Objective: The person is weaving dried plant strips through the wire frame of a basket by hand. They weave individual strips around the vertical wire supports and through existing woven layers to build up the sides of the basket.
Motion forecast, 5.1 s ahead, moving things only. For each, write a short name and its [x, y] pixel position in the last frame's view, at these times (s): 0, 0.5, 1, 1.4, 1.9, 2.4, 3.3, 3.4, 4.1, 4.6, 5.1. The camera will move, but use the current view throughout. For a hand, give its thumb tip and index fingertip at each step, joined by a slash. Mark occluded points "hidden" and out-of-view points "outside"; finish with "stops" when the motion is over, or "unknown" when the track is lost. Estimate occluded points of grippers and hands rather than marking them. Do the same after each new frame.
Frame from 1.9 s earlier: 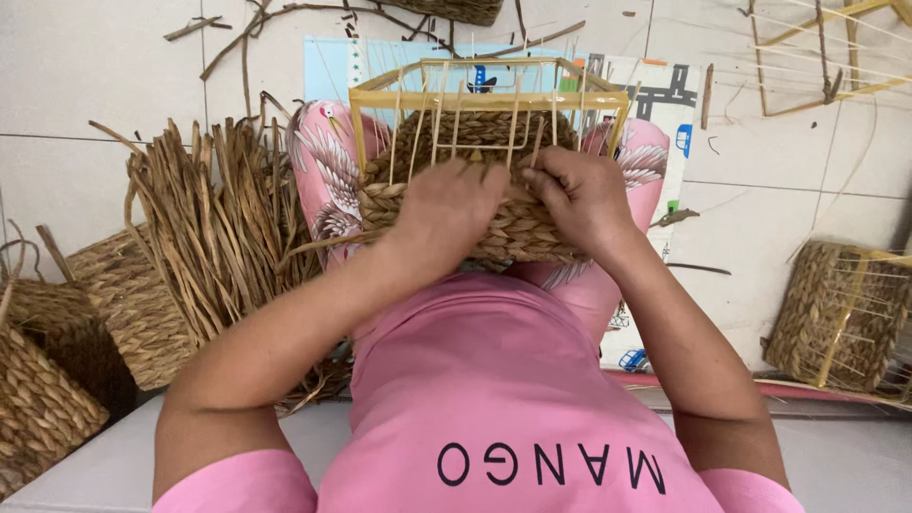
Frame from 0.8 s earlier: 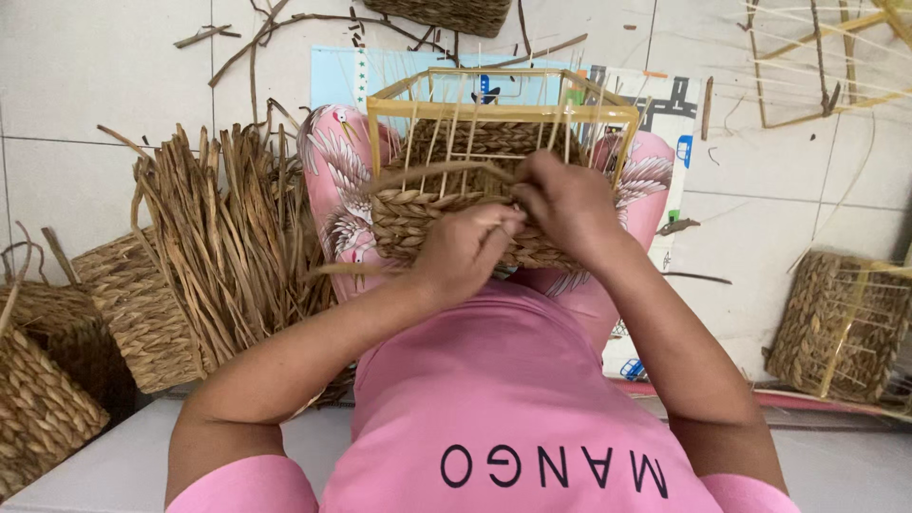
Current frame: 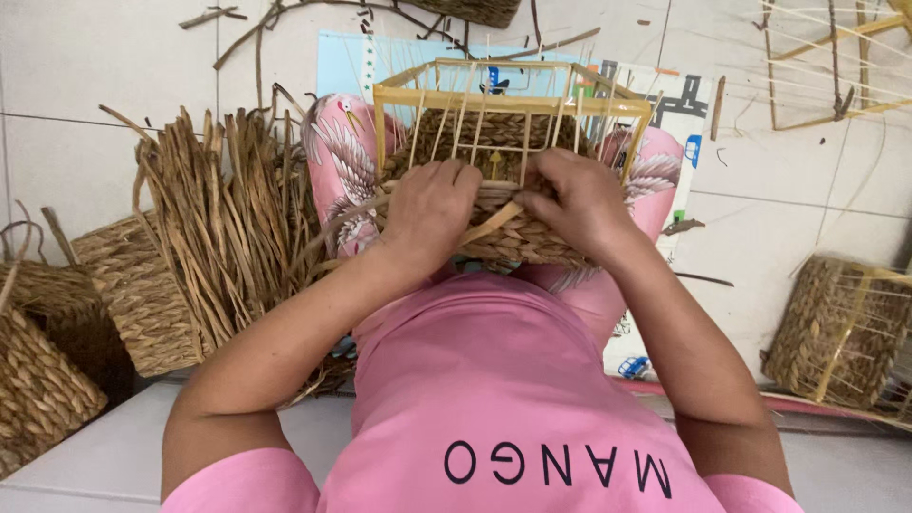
light tan dried plant strip: [492, 222] [365, 205] [433, 178] [410, 165] [405, 180] [388, 202] [442, 243] [455, 238] [435, 241] [420, 243] [417, 250]
brown dried plant strip: [349, 214] hidden hidden hidden hidden hidden [470, 185] [467, 188] [651, 182] [602, 191] [453, 204]
left hand: [468, 194]/[471, 182] [458, 192]/[461, 179] [410, 176]/[401, 176] [450, 193]/[450, 177] [496, 183]/[508, 174] [477, 169]/[475, 154] [462, 203]/[457, 206] [447, 197]/[440, 196] [434, 199]/[430, 201] [392, 215]/[388, 214] [401, 188]/[393, 183]
right hand: [521, 199]/[535, 181] [521, 180]/[536, 176] [494, 193]/[502, 182] [501, 180]/[512, 178] [514, 189]/[517, 150] [505, 168]/[511, 157] [496, 180]/[503, 164] [533, 161]/[527, 144] [466, 220]/[462, 176] [425, 243]/[411, 225] [501, 200]/[499, 170]

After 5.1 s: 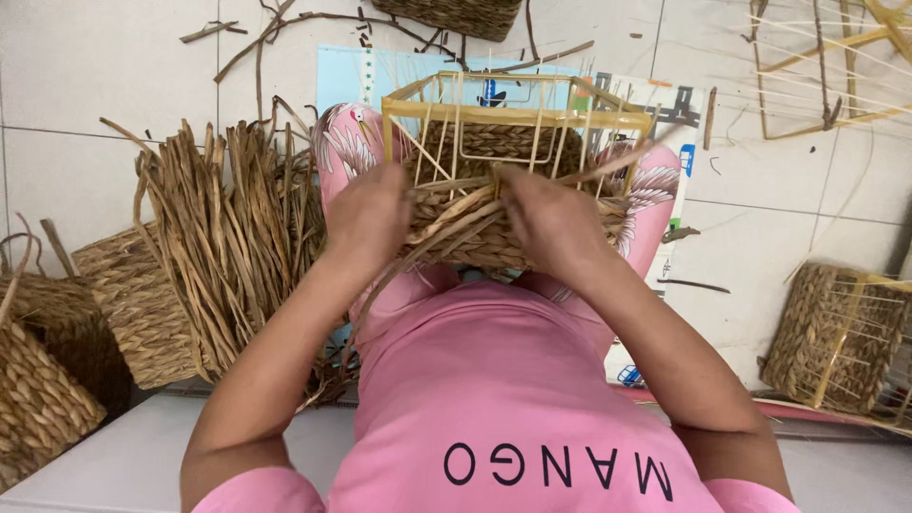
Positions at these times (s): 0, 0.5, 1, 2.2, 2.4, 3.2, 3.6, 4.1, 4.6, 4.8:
partly woven basket with yellow wire frame: [513, 171] [518, 175] [522, 177] [542, 183] [552, 185] [549, 180] [545, 179] [549, 179] stops
light tan dried plant strip: [420, 254] [416, 259] [414, 264] hidden hidden [492, 250] [493, 251] [494, 252] [343, 214] [330, 223]
brown dried plant strip: [456, 209] [418, 212] [407, 206] hidden hidden hidden [452, 205] [357, 244] [345, 246] [340, 247]
left hand: [405, 194]/[397, 189] [339, 205]/[339, 209] [369, 236]/[376, 242] [484, 207]/[487, 198] [488, 209]/[492, 199] [515, 211]/[518, 206] [513, 233]/[513, 214] [495, 232]/[487, 213] [453, 196]/[449, 188] [451, 204]/[443, 194]
right hand: [503, 205]/[501, 176] [517, 196]/[512, 177] [521, 191]/[510, 180] [545, 210]/[539, 194] [525, 211]/[528, 182] [530, 212]/[542, 206] [513, 208]/[515, 209] [522, 196]/[518, 188] [524, 202]/[538, 191] [497, 216]/[504, 191]

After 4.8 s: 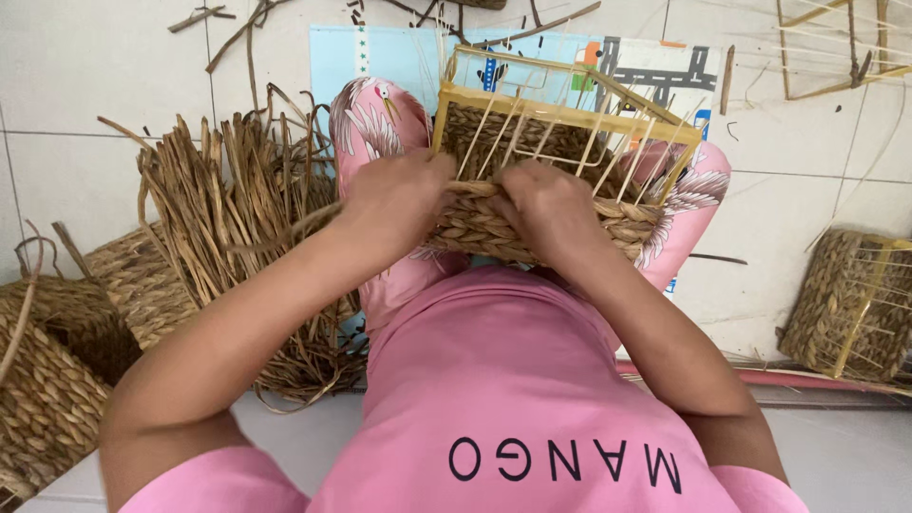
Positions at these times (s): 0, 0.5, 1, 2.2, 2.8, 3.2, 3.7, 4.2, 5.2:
partly woven basket with yellow wire frame: [556, 162] [555, 161] [556, 157] [556, 160] [542, 158] [531, 161] [527, 161] stops
light tan dried plant strip: [321, 217] [367, 129] [402, 115] hidden hidden [336, 255] [391, 243] stops
brown dried plant strip: [332, 242] [318, 246] [414, 289] hidden hidden hidden [384, 188] [362, 152] [355, 143]
left hand: [446, 190]/[437, 180] [477, 199]/[477, 183] [483, 181]/[484, 168] [442, 187]/[448, 176] [472, 183]/[463, 171] [477, 210]/[471, 196] [278, 172]/[279, 172] [246, 254]/[246, 258] [231, 248]/[231, 243]
right hand: [495, 201]/[502, 175] [501, 184]/[508, 176] [508, 198]/[513, 189] [498, 179]/[515, 164] [480, 182]/[484, 172] [487, 179]/[482, 169] [504, 174]/[503, 168] [548, 187]/[561, 171] [516, 213]/[513, 208]

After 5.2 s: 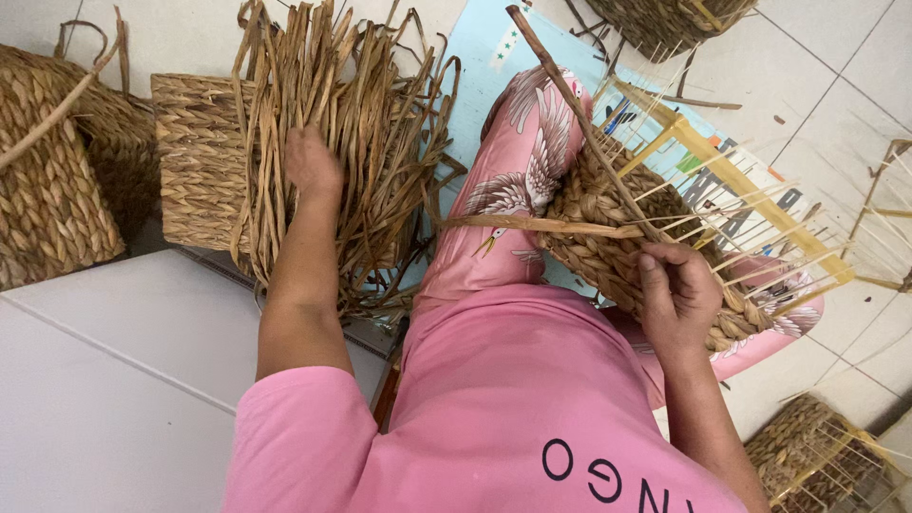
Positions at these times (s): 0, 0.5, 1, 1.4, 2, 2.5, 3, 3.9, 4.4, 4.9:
partly woven basket with yellow wire frame: [688, 221] [690, 220] [699, 228] [731, 235] [738, 249] [743, 250] [739, 251] [745, 254] [747, 250] [737, 248]
light tan dried plant strip: [534, 224] [542, 225] [577, 226] hidden hidden hidden [513, 150] [588, 166] [614, 199] [569, 175]
brown dried plant strip: [584, 125] [588, 123] [594, 102] [594, 102] [582, 107] [556, 118] [532, 127] hidden hidden hidden
long dark dried plant strip: hidden [334, 92] [598, 208] [526, 179] [510, 144] [524, 164] [471, 138] [481, 173] [555, 241] [518, 178]
left hand: [315, 148]/[318, 144] [341, 132]/[339, 130] [531, 188]/[541, 182] [673, 234]/[663, 227] [637, 228]/[657, 204] [635, 239]/[646, 229] [624, 189]/[629, 180] [658, 202]/[652, 205] [605, 189]/[609, 181] [573, 223]/[578, 216]
right hand: [648, 257]/[648, 252] [647, 260]/[648, 255] [789, 268]/[783, 268] [697, 261]/[701, 251] [631, 258]/[642, 253] [666, 220]/[670, 221] [675, 226]/[687, 227] [648, 231]/[661, 228] [646, 221]/[645, 211] [650, 208]/[648, 196]

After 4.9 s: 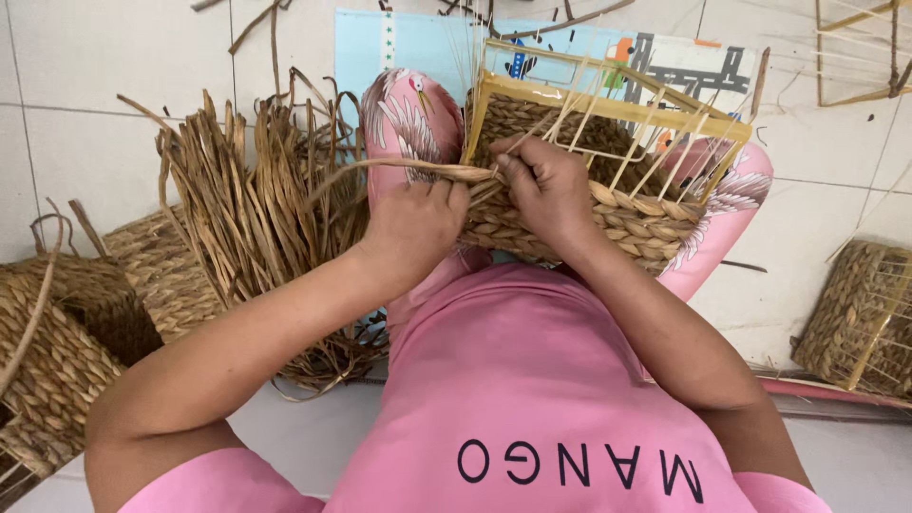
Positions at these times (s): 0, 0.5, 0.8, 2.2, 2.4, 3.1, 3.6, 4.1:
light tan dried plant strip: [413, 165] [456, 175] [452, 174] [431, 200] [431, 199] [414, 202] [446, 191] [527, 239]
brown dried plant strip: hidden hidden hidden hidden [443, 154] [400, 99] [408, 151] [416, 199]
long dark dried plant strip: [361, 195] [300, 157] [299, 104] [587, 91] [538, 108] [384, 145] [330, 117] [508, 316]
left hand: [447, 205]/[448, 195] [434, 161]/[435, 147] [418, 143]/[413, 140] [457, 133]/[453, 122] [408, 126]/[399, 84] [280, 135]/[316, 134] [435, 137]/[437, 144] [454, 228]/[426, 208]
right hand: [503, 158]/[497, 148] [489, 170]/[501, 145] [475, 170]/[483, 159] [480, 166]/[478, 157] [476, 168]/[475, 159] [476, 163]/[483, 139] [484, 165]/[479, 136] [466, 215]/[464, 201]

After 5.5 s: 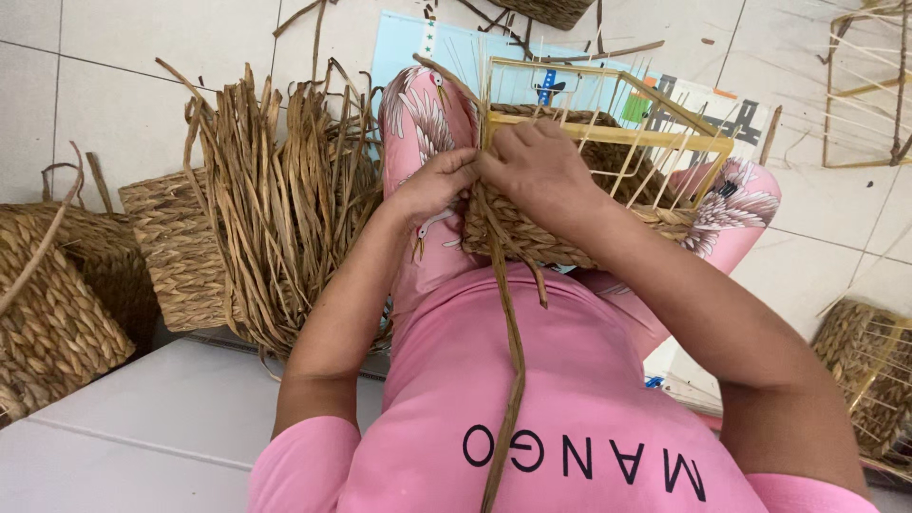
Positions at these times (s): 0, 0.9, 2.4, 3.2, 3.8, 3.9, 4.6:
light tan dried plant strip: [520, 254] [528, 230] [539, 226] [538, 224] [663, 129] [596, 134] hidden
long dark dried plant strip: [513, 349] [534, 313] [699, 133] [671, 281] [716, 310] [722, 310] [541, 227]
left hand: [481, 163]/[491, 172] [496, 173]/[498, 164] [507, 170]/[503, 155] [512, 186]/[521, 180] [518, 184]/[514, 183] [512, 189]/[514, 183] [512, 178]/[507, 182]
right hand: [502, 178]/[492, 162] [614, 308]/[580, 274] [598, 240]/[593, 223] [568, 237]/[580, 224] [546, 179]/[538, 160] [541, 178]/[535, 166] [582, 209]/[577, 202]

